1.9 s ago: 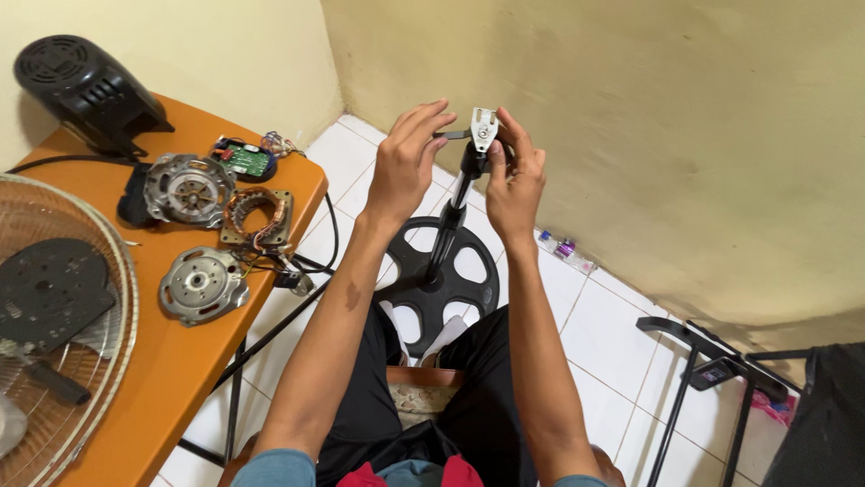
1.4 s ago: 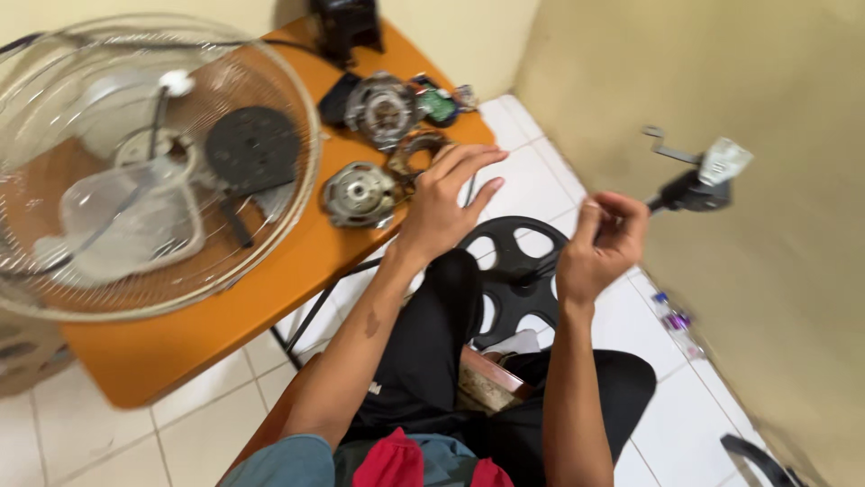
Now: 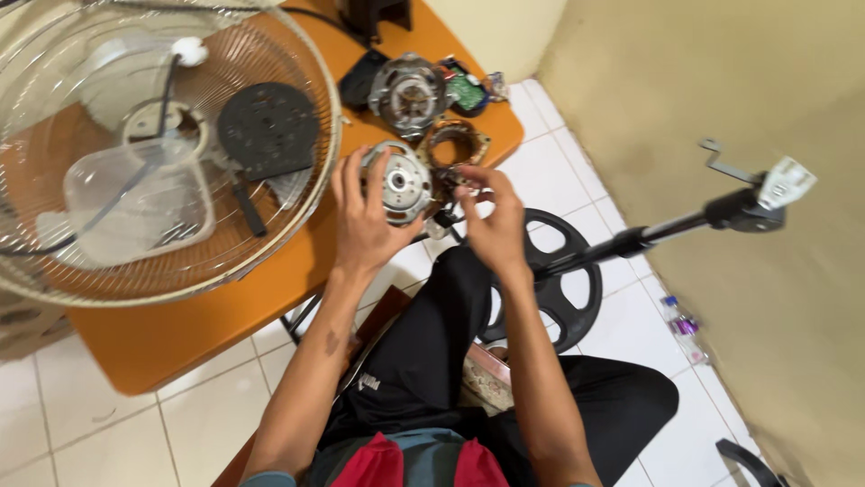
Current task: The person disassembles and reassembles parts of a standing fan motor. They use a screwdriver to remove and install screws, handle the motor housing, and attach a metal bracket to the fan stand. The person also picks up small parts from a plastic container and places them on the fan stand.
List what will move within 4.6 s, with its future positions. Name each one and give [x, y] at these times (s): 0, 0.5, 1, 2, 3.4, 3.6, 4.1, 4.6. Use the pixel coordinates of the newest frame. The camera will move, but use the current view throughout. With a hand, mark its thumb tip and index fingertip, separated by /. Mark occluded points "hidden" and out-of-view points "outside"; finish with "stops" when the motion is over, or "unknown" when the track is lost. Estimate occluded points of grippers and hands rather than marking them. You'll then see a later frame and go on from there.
silver motor end cover: [396, 181] [446, 169] [471, 170] [498, 171] [505, 181] [510, 179] stops
copper-wound motor stator with wires: [453, 146] [453, 146] [451, 147] [448, 148] [455, 158] [445, 160] [417, 159] [416, 159]
left hand: [419, 215]/[386, 151] [438, 204]/[477, 133] [478, 222]/[472, 133] [433, 175]/[418, 149] [443, 174]/[421, 163] [432, 176]/[414, 167] [410, 172]/[396, 172] [415, 176]/[405, 174]
right hand: [461, 188]/[463, 168] [437, 234]/[458, 154] [488, 185]/[490, 156] [510, 188]/[509, 174] [510, 198]/[512, 176] [515, 197]/[517, 176] [512, 191]/[521, 167] [516, 200]/[521, 174]

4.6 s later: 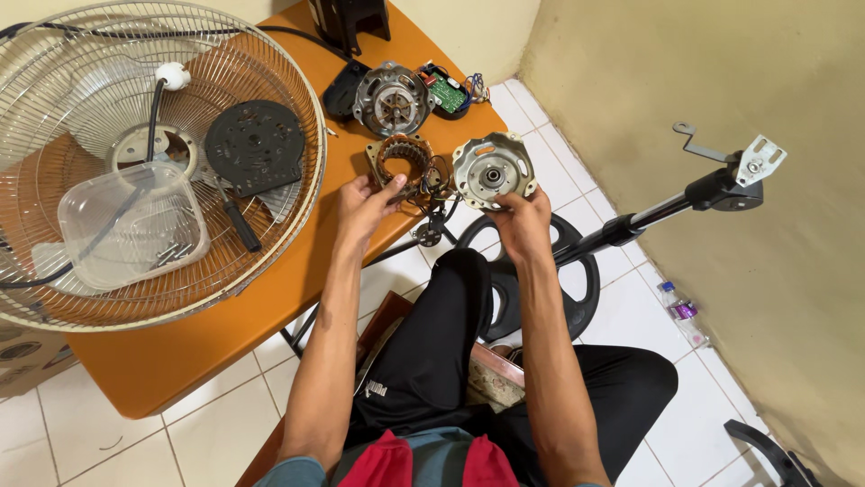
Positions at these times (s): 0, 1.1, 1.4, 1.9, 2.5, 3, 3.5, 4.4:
silver motor end cover: [493, 172] [489, 169] [481, 170] [476, 170] [476, 178] [476, 183] [476, 180] [462, 184]
left hand: [401, 179]/[391, 178] [430, 193]/[426, 182] [438, 203]/[435, 190] [431, 197]/[429, 188] [429, 193]/[430, 186] [425, 200]/[429, 188] [432, 190]/[433, 180] [424, 181]/[427, 180]
right hand: [501, 195]/[504, 169] [491, 203]/[524, 148] [481, 206]/[519, 148] [476, 203]/[515, 147] [495, 193]/[514, 159] [497, 188]/[513, 161] [499, 189]/[513, 157] [445, 224]/[499, 145]

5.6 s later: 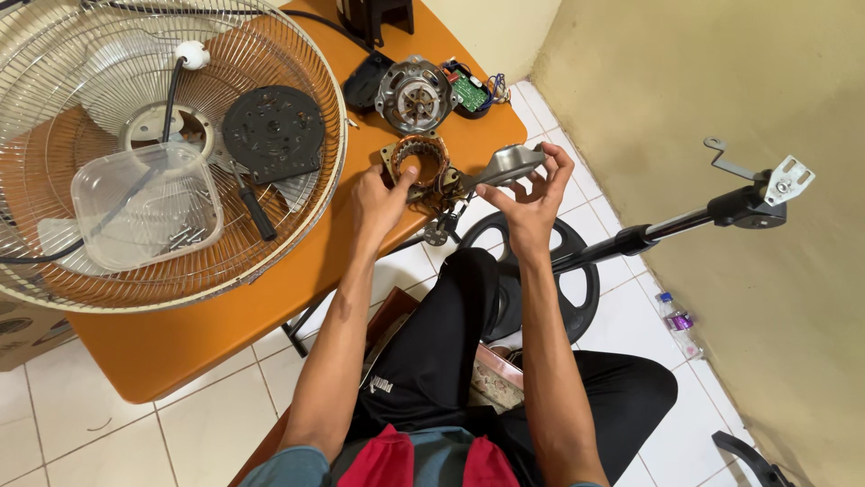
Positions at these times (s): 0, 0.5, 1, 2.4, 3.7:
silver motor end cover: [508, 168] [504, 178] [526, 196] [585, 247] [632, 312]
copper-wound motor stator with wires: [416, 162] [423, 164] [441, 167] [565, 231] [650, 283]
left hand: [413, 171]/[396, 184] [426, 175]/[393, 168] [447, 189]/[413, 159] [566, 215]/[585, 192] [677, 280]/[687, 257]
right hand: [480, 190]/[541, 147] [490, 203]/[537, 151] [512, 223]/[563, 173] [565, 268]/[606, 206] [673, 304]/[659, 267]

